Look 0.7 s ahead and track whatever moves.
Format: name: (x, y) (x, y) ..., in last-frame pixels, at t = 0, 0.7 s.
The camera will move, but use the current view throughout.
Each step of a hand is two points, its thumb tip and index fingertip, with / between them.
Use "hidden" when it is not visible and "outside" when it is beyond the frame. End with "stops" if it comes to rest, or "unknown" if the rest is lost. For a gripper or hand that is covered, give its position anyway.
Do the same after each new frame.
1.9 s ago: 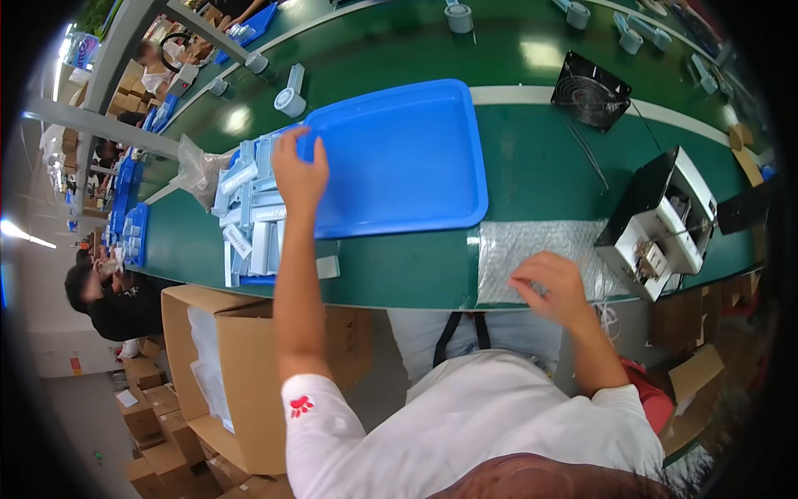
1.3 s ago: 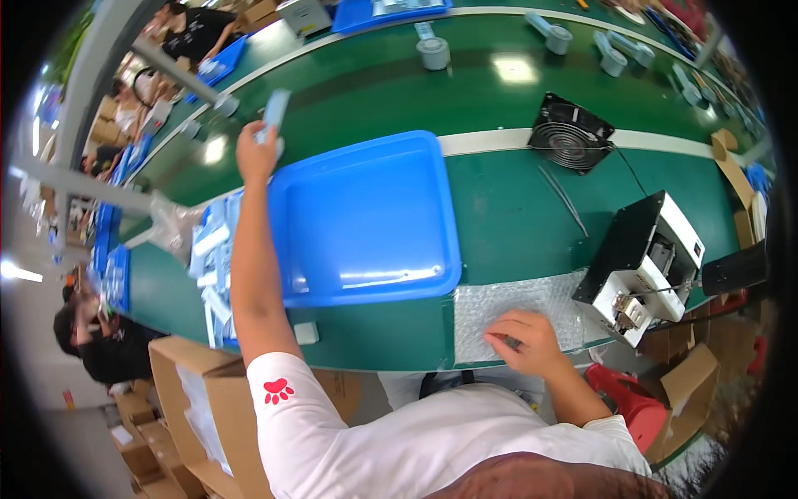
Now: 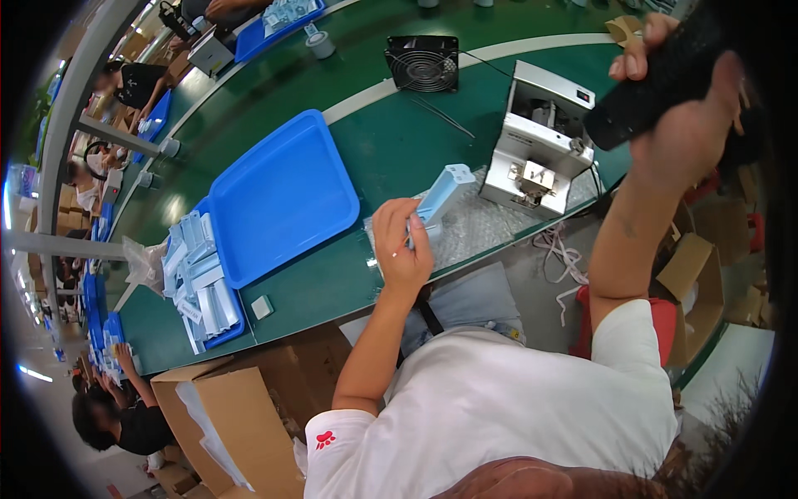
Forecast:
black electric screwdriver: (658, 79) (587, 100)
right hand: (719, 56)/(660, 4) (651, 22)/(604, 24)

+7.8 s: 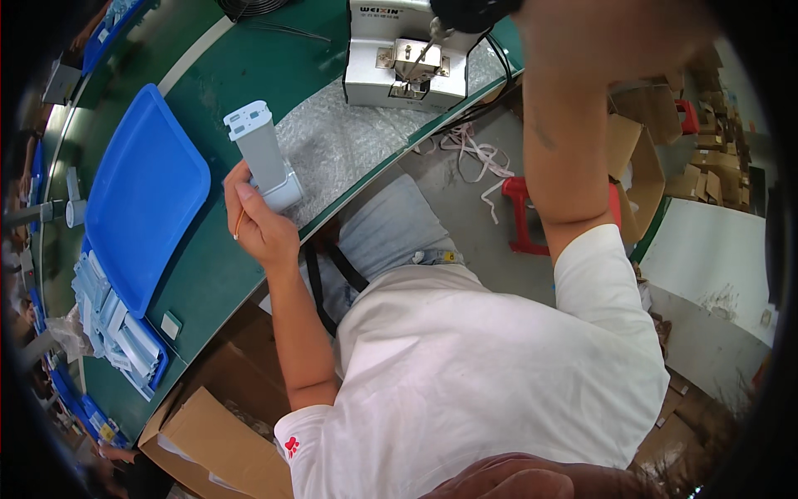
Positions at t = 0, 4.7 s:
black electric screwdriver: (476, 11) outside

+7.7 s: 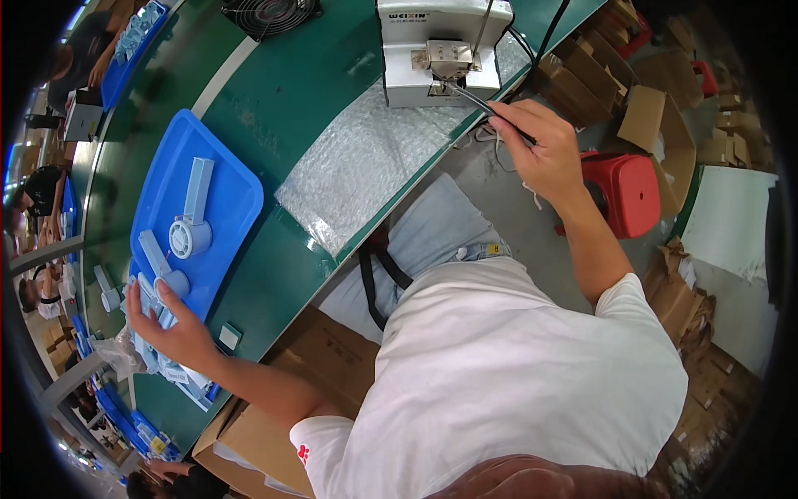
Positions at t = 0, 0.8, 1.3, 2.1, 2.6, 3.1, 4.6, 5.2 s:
left hand: (158, 280)/(135, 280) (263, 240)/(250, 229) (276, 239)/(264, 227) (291, 234)/(280, 222) (338, 205)/(325, 186) (427, 136)/(370, 89) (415, 134)/(371, 95) (425, 132)/(395, 98)
right hand: (495, 122)/(492, 106) (498, 128)/(493, 110) (493, 123)/(491, 107) (496, 118)/(490, 101) (493, 112)/(485, 103) (495, 127)/(481, 123) (494, 124)/(489, 112) (487, 128)/(479, 114)

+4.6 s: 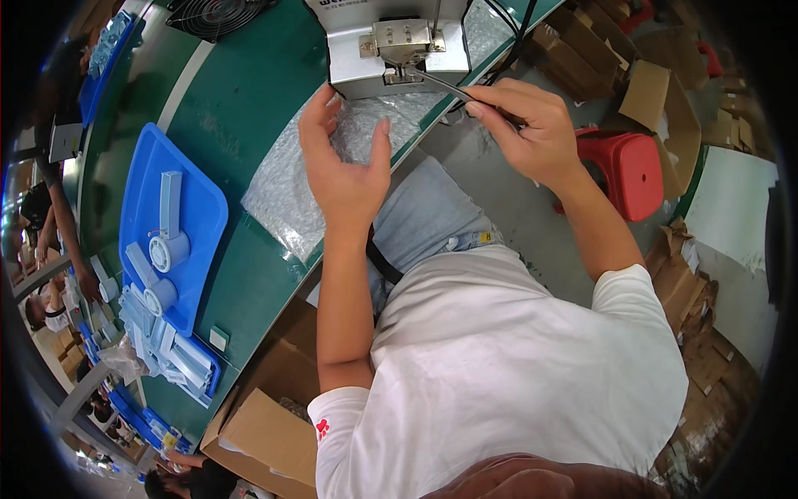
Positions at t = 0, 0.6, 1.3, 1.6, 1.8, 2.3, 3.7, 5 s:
metal tweezers: (466, 97) (458, 107) (508, 133) (500, 46) (463, 37) (446, 42) (509, 47) (501, 65)
left hand: (383, 125)/(328, 87) (393, 123)/(353, 88) (447, 150)/(446, 124) (409, 114)/(360, 86) (404, 100)/(324, 69) (410, 103)/(331, 64) (410, 101)/(330, 63) (411, 105)/(342, 62)
right hand: (472, 110)/(466, 96) (464, 114)/(454, 99) (498, 158)/(467, 134) (467, 57)/(447, 44) (439, 59)/(422, 44) (435, 55)/(415, 54) (488, 52)/(480, 34) (479, 63)/(475, 54)

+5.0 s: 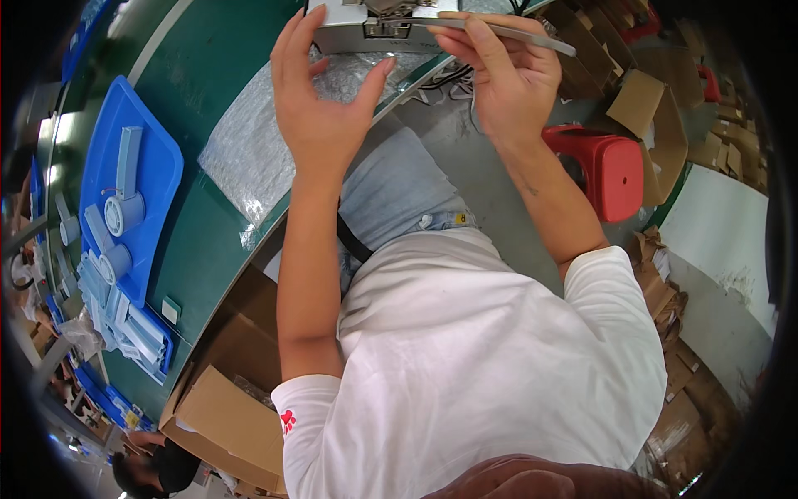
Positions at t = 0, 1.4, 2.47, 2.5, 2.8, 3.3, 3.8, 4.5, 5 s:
metal tweezers: (496, 30) hidden (484, 48) (484, 52) (478, 59) (448, 66) (463, 96) (451, 94) (469, 111)
left hand: (391, 64)/(322, 11) (387, 37)/outside (394, 40)/outside (393, 40)/outside (392, 38)/outside (387, 39)/outside (399, 43)/outside (350, 113)/(328, 89) (347, 117)/(330, 92)
right hand: (473, 25)/(469, 15) (444, 76)/(421, 61) (453, 44)/(474, 29) (451, 47)/(473, 32) (449, 54)/(476, 42) (431, 67)/(453, 61) (446, 100)/(471, 94) (412, 85)/(425, 71) (429, 101)/(446, 87)

